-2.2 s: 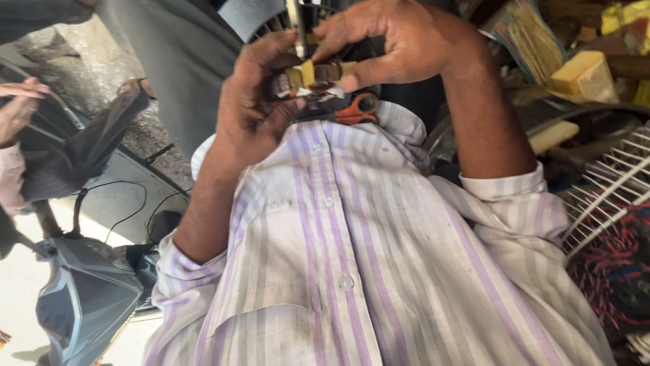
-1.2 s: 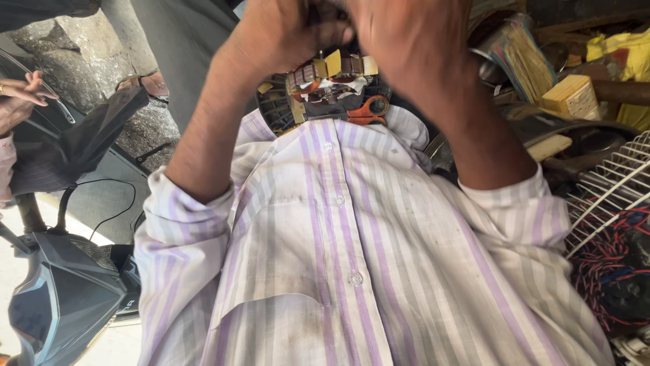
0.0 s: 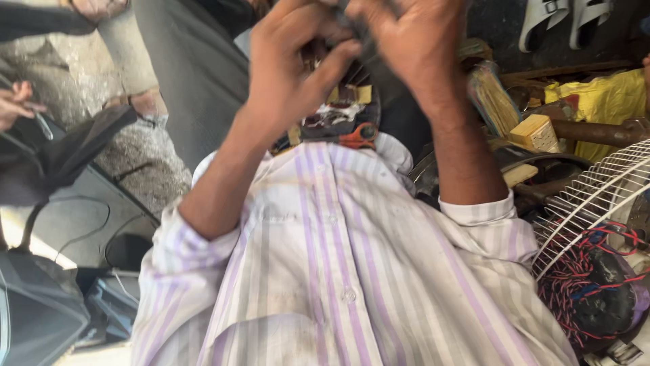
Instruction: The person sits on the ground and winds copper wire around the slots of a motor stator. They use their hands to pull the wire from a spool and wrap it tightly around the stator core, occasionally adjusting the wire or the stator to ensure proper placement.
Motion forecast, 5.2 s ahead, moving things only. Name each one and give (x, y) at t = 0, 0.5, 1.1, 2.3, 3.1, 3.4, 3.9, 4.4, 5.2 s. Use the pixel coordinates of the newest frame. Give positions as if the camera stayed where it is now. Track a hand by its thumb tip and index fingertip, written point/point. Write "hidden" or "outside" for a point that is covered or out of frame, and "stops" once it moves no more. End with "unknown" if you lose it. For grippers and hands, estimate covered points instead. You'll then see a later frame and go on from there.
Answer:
motor stator with metal shaft and yellow tabs: (335, 96) (345, 89) (348, 82) (333, 95) (331, 79) (349, 84) (333, 90) (313, 95) (345, 82)
thin copper wire: (369, 45) (355, 64) (354, 55) (349, 56) (369, 88) (375, 98) (346, 132) (346, 108) (346, 68)
left hand: (352, 55)/(337, 47) (338, 100)/(346, 91) (335, 103)/(343, 90) (341, 62)/(339, 56) (346, 43)/(330, 24) (328, 98)/(338, 81) (345, 72)/(348, 65) (347, 62)/(345, 49) (325, 103)/(333, 86)
right hand: (363, 10)/(378, 13) (370, 54)/(375, 50) (366, 41)/(369, 35) (355, 52)/(368, 53) (354, 32)/(376, 34) (372, 98)/(380, 93) (357, 130)/(373, 131) (343, 83)/(367, 81) (372, 98)/(373, 93)

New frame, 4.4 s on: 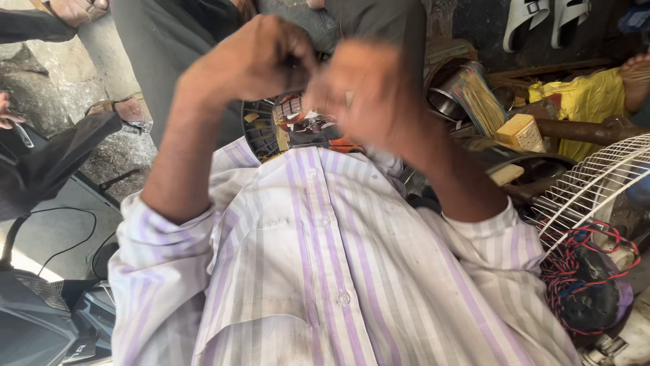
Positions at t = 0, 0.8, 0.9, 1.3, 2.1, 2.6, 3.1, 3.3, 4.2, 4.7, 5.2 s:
motor stator with metal shaft and yellow tabs: (299, 106) (330, 91) (331, 96) (315, 105) (332, 93) (333, 103) (305, 104) (332, 91) (335, 83) (328, 97) (319, 103)
thin copper wire: (332, 117) (331, 77) (331, 71) (326, 145) (372, 85) (354, 147) (316, 116) (369, 83) (357, 95) (351, 102) hidden
left hand: (331, 72)/(328, 60) (311, 112)/(318, 96) (309, 119)/(320, 94) (319, 80)/(322, 69) (318, 120)/(318, 119) (320, 97)/(335, 91) (331, 72)/(327, 61) (311, 134)/(311, 125) (344, 42)/(335, 40) (333, 129)/(335, 120) (347, 60)/(325, 47)
right hand: (328, 92)/(352, 89) (357, 107)/(358, 101) (342, 60)/(348, 54) (331, 137)/(351, 134) (356, 93)/(361, 88) (357, 145)/(363, 144) (342, 100)/(360, 100) (359, 92)/(368, 92) (345, 48)/(350, 45) (369, 101)/(372, 95) unknown

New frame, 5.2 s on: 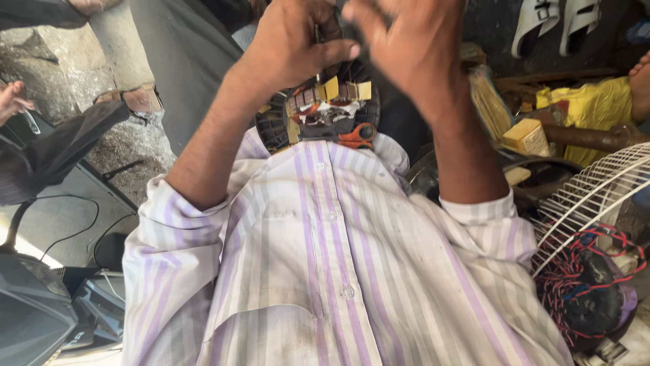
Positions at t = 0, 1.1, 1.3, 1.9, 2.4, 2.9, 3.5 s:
motor stator with metal shaft and yellow tabs: (327, 94) (317, 96) (331, 85) (344, 89) (326, 92) (323, 84) (321, 59)
thin copper wire: hidden (328, 132) (376, 87) (353, 115) (337, 135) hidden hidden
left hand: (359, 51)/(337, 37) (325, 67)/(326, 61) (317, 110)/(328, 108) (329, 102)/(340, 88) (342, 71)/(346, 59) (350, 40)/(334, 33) (342, 16)/(336, 9)

